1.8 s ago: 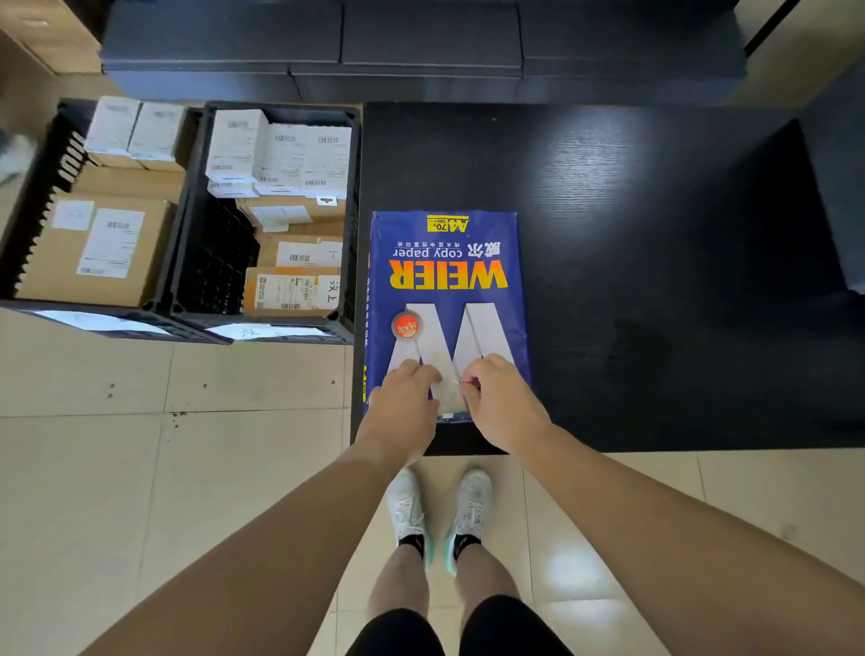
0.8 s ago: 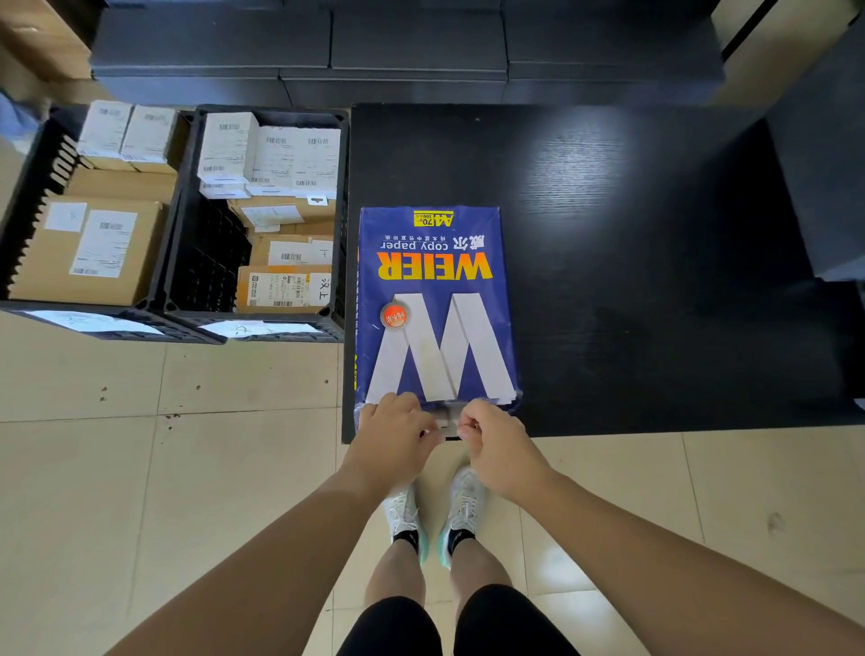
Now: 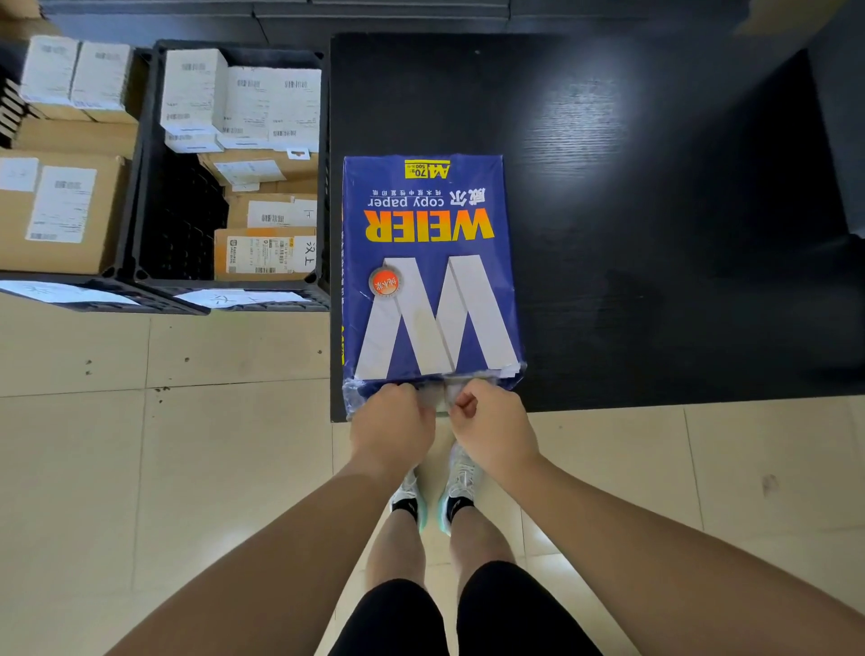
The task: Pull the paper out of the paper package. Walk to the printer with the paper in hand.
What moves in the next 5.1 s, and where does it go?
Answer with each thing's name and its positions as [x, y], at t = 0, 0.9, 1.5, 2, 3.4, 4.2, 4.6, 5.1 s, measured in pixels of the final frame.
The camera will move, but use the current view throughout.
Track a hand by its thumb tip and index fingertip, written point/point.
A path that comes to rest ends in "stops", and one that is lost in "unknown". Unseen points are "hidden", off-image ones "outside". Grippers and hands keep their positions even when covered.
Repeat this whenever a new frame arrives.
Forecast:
stack of white paper: hidden hidden hidden hidden [438, 415] [448, 441] [457, 504] [524, 612]
left hand: [422, 397]/[416, 410] [434, 370]/[428, 361] [426, 353]/[425, 364] [431, 352]/[427, 363] [374, 422]/[341, 419] [405, 444]/[400, 451] [409, 554]/[400, 533] outside/[450, 633]
right hand: [455, 406]/[458, 410] [477, 400]/[479, 404] [523, 375]/[514, 385] [518, 371]/[511, 381] [499, 406]/[495, 410] [510, 440]/[502, 431] [527, 544]/[515, 531] outside

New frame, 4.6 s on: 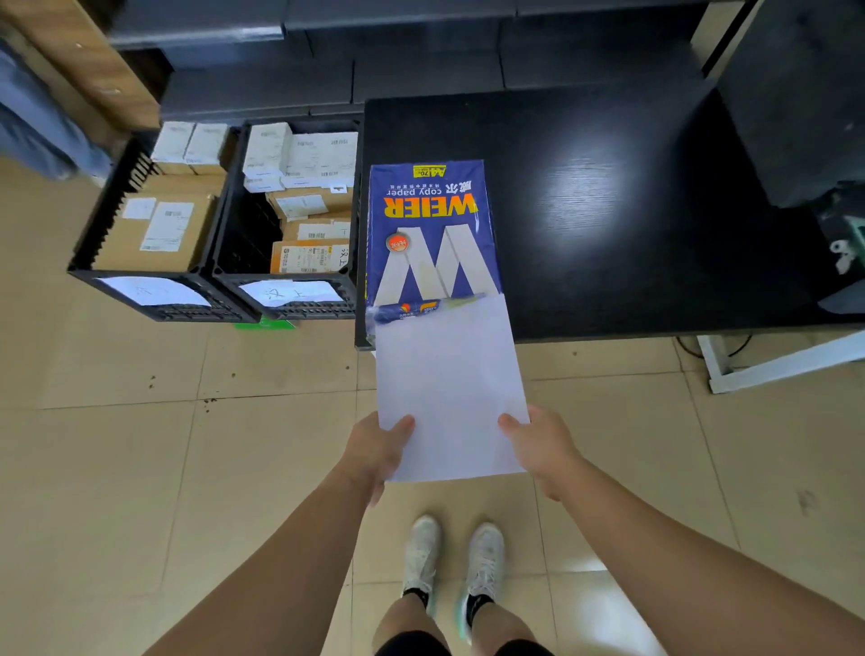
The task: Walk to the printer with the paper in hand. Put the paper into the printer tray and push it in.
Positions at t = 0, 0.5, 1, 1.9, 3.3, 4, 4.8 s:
stack of white paper: [449, 385] [491, 421] [832, 553] outside outside outside outside
left hand: [410, 416]/[405, 415] [436, 464]/[438, 449] [694, 532]/[700, 519] outside outside outside outside
right hand: [505, 416]/[498, 413] [552, 491]/[546, 486] outside outside outside outside outside

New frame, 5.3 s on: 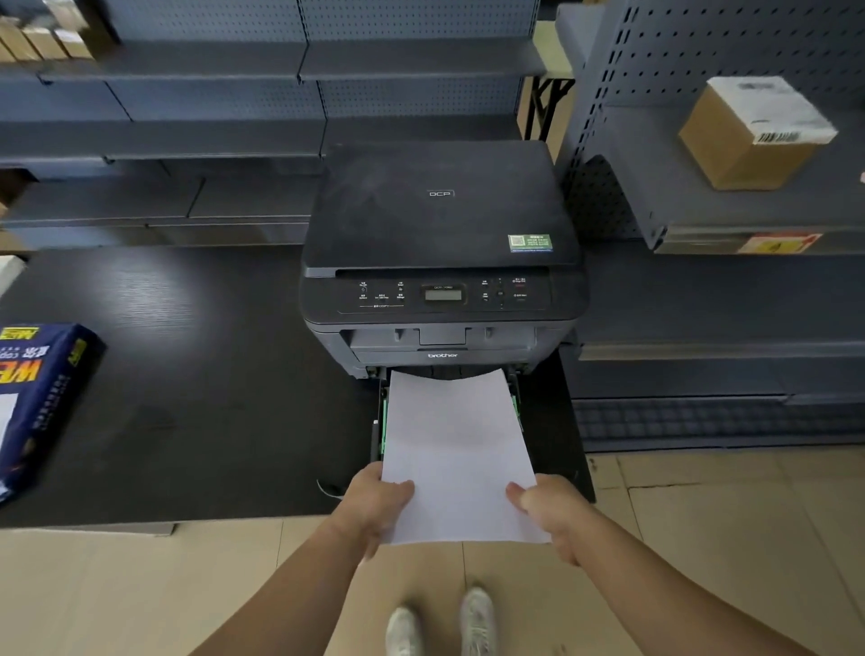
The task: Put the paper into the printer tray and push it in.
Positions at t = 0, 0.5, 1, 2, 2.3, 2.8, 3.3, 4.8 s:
stack of white paper: [457, 453] [451, 424] [450, 416] stops
left hand: [410, 490]/[412, 481] [409, 445]/[407, 437] [406, 429]/[404, 420] [395, 440]/[400, 419] [392, 439]/[393, 415] [379, 443]/[376, 437] [384, 442]/[383, 443] [381, 438]/[383, 439]
right hand: [510, 486]/[512, 488] [498, 443]/[498, 446] [489, 426]/[502, 431] [503, 433]/[498, 431] [503, 429]/[505, 427] [519, 439]/[524, 449] [517, 437]/[519, 451] [514, 427]/[519, 438]

